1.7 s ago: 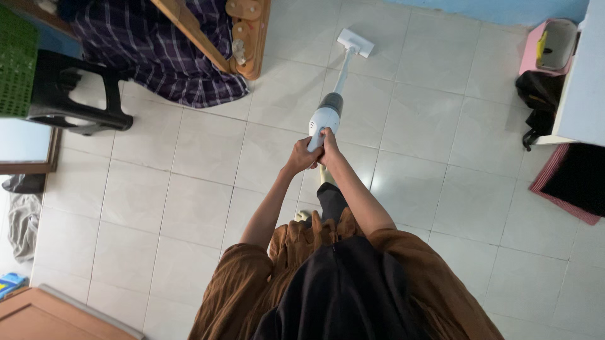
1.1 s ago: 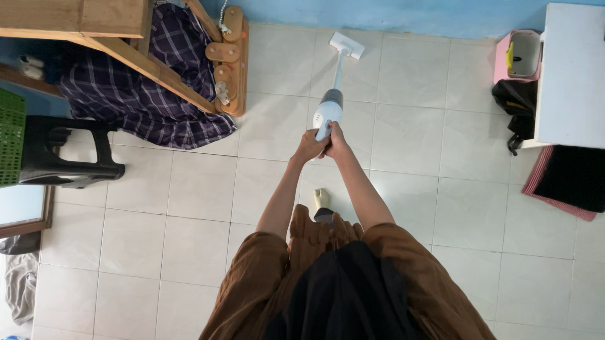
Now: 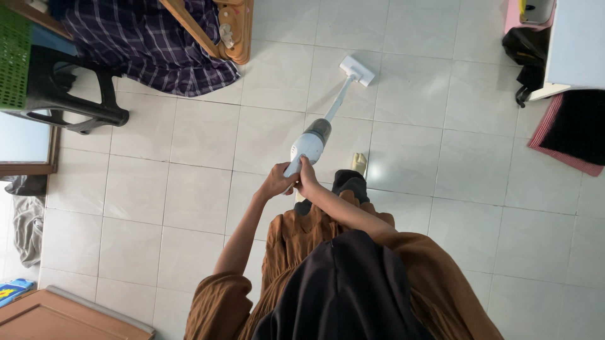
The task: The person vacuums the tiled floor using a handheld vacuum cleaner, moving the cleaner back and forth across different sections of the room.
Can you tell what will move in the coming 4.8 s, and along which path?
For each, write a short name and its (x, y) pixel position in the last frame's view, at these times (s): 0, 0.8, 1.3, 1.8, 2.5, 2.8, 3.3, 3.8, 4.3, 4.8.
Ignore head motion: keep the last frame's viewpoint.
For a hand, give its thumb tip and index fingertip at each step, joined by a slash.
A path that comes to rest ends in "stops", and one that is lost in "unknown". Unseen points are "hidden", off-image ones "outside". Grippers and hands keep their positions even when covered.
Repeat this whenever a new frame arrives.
white stick vacuum cleaner: (317, 133) (407, 49) (400, 79) (385, 144) (438, 93) (467, 63) (455, 78) (431, 150) (398, 160) (359, 107)
left hand: (297, 175)/(295, 176) (401, 82)/(395, 87) (395, 115)/(389, 118) (375, 188)/(372, 191) (448, 136)/(442, 135) (488, 109)/(480, 97) (461, 123)/(454, 120) (452, 196)/(447, 191) (433, 198)/(427, 194) (396, 130)/(387, 126)
right hand: (303, 157)/(296, 162) (402, 67)/(389, 78) (392, 100)/(375, 112) (365, 166)/(352, 173) (433, 115)/(421, 132) (472, 85)/(455, 96) (444, 115)/(438, 120) (422, 191)/(423, 187) (413, 199)/(410, 192) (379, 137)/(381, 136)

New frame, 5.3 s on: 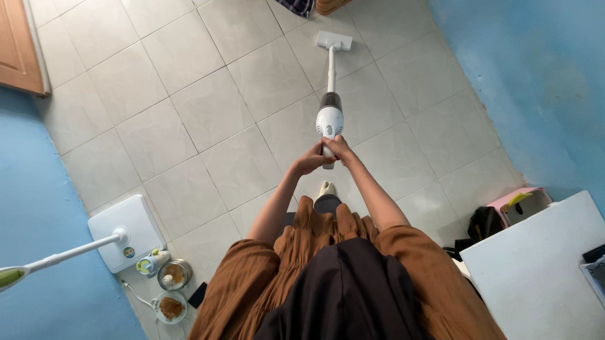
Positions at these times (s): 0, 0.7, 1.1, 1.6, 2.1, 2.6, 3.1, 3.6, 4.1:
white stick vacuum cleaner: (331, 104) (315, 187) (302, 205) (277, 170) (252, 112) (266, 137) (253, 193) (243, 183) (246, 120)
left hand: (334, 159)/(334, 146) (331, 247)/(325, 226) (332, 262)/(322, 240) (310, 219)/(304, 202) (279, 155)/(276, 147) (302, 180)/(296, 175) (295, 235)/(288, 229) (273, 233)/(274, 222) (270, 172)/(270, 163)
right hand: (322, 140)/(325, 144) (314, 224)/(319, 227) (313, 241)/(316, 243) (291, 203)/(296, 203) (260, 144)/(271, 137) (280, 171)/(291, 162) (272, 222)/(283, 213) (257, 213)/(271, 206) (257, 153)/(271, 148)

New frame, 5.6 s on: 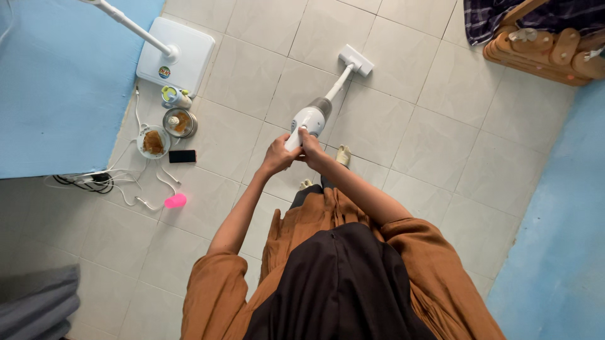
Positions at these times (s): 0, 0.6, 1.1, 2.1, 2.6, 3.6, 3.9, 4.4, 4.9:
white stick vacuum cleaner: (319, 109) (362, 77) (401, 36) (369, 119) (360, 120) (383, 21) (387, 12) (392, 52) (382, 92)
left hand: (300, 149)/(295, 147) (347, 111)/(343, 117) (391, 65)/(384, 76) (357, 158)/(350, 166) (368, 162)/(362, 170) (399, 62)/(392, 65) (391, 47)/(390, 60) (398, 77)/(408, 87) (393, 113)/(402, 124)
right hand: (302, 129)/(296, 138) (346, 100)/(332, 106) (381, 60)/(368, 72) (344, 143)/(332, 153) (351, 147)/(342, 159) (387, 45)/(380, 64) (399, 35)/(397, 54) (410, 71)/(407, 91) (400, 112)/(399, 130)

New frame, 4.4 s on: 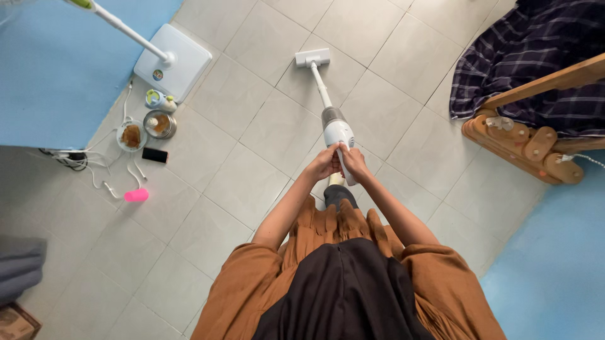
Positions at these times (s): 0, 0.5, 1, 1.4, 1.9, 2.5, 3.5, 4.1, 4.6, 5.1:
white stick vacuum cleaner: (333, 119) (312, 155) (299, 129) (290, 83) (277, 56) (271, 103) (250, 80) (224, 19) (235, 33) (257, 74)
left hand: (337, 143)/(346, 154) (320, 176)/(329, 188) (305, 150)/(314, 163) (297, 103)/(306, 116) (282, 78)/(296, 91) (283, 124)/(298, 137) (266, 98)/(280, 112) (236, 30)/(254, 44) (252, 46)/(269, 57) (278, 88)/(293, 100)
right hand: (342, 142)/(339, 158) (322, 178)/(322, 194) (309, 152)/(308, 166) (300, 103)/(300, 118) (286, 74)/(287, 89) (288, 122)/(290, 138) (269, 96)/(273, 113) (239, 30)/(247, 48) (253, 46)/(261, 62) (279, 88)/(286, 104)

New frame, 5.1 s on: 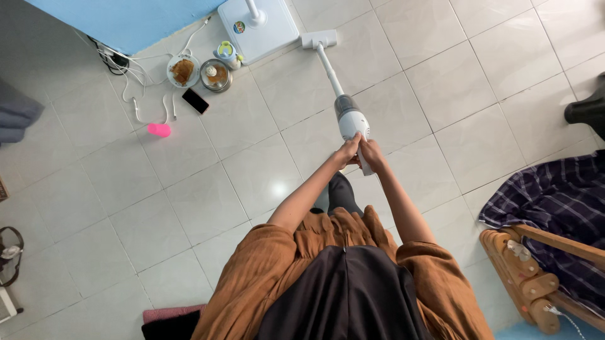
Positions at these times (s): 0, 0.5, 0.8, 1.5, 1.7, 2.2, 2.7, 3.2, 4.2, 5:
white stick vacuum cleaner: (347, 108) (362, 67) (361, 21) (347, 28) (335, 58) (316, 125) (314, 117) (293, 154) (279, 171) (254, 141)
left hand: (359, 132)/(364, 147) (377, 90)/(384, 103) (375, 41)/(384, 55) (360, 44)/(366, 66) (345, 77)/(347, 97) (315, 152)/(324, 166) (318, 143)/(327, 152) (299, 180)/(307, 190) (291, 209)/(297, 193) (240, 169)/(248, 176)
right hand: (360, 134)/(356, 150) (380, 89)/(381, 109) (379, 37)/(383, 58) (360, 48)/(358, 68) (344, 79)/(340, 97) (316, 154)/(317, 168) (321, 149)/(324, 162) (299, 183)/(303, 198) (287, 202)/(281, 215) (248, 166)/(249, 173)

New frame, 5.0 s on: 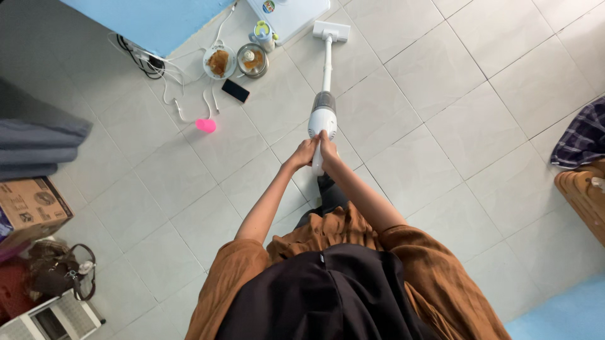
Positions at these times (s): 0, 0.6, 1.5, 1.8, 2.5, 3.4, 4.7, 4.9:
white stick vacuum cleaner: (324, 105) (307, 101) (257, 125) (290, 97) (337, 65) (233, 99) (367, 108) (345, 114)
left hand: (317, 134)/(322, 143) (294, 132)/(298, 140) (232, 165)/(235, 166) (263, 133)/(266, 135) (309, 96)/(311, 98) (178, 112)/(185, 110) (326, 114)/(326, 116) (299, 118)/(300, 118)
right hand: (322, 131)/(319, 141) (303, 129)/(298, 138) (232, 156)/(232, 158) (264, 127)/(263, 129) (318, 94)/(314, 103) (199, 102)/(195, 109) (344, 106)/(331, 109) (322, 108)/(312, 109)

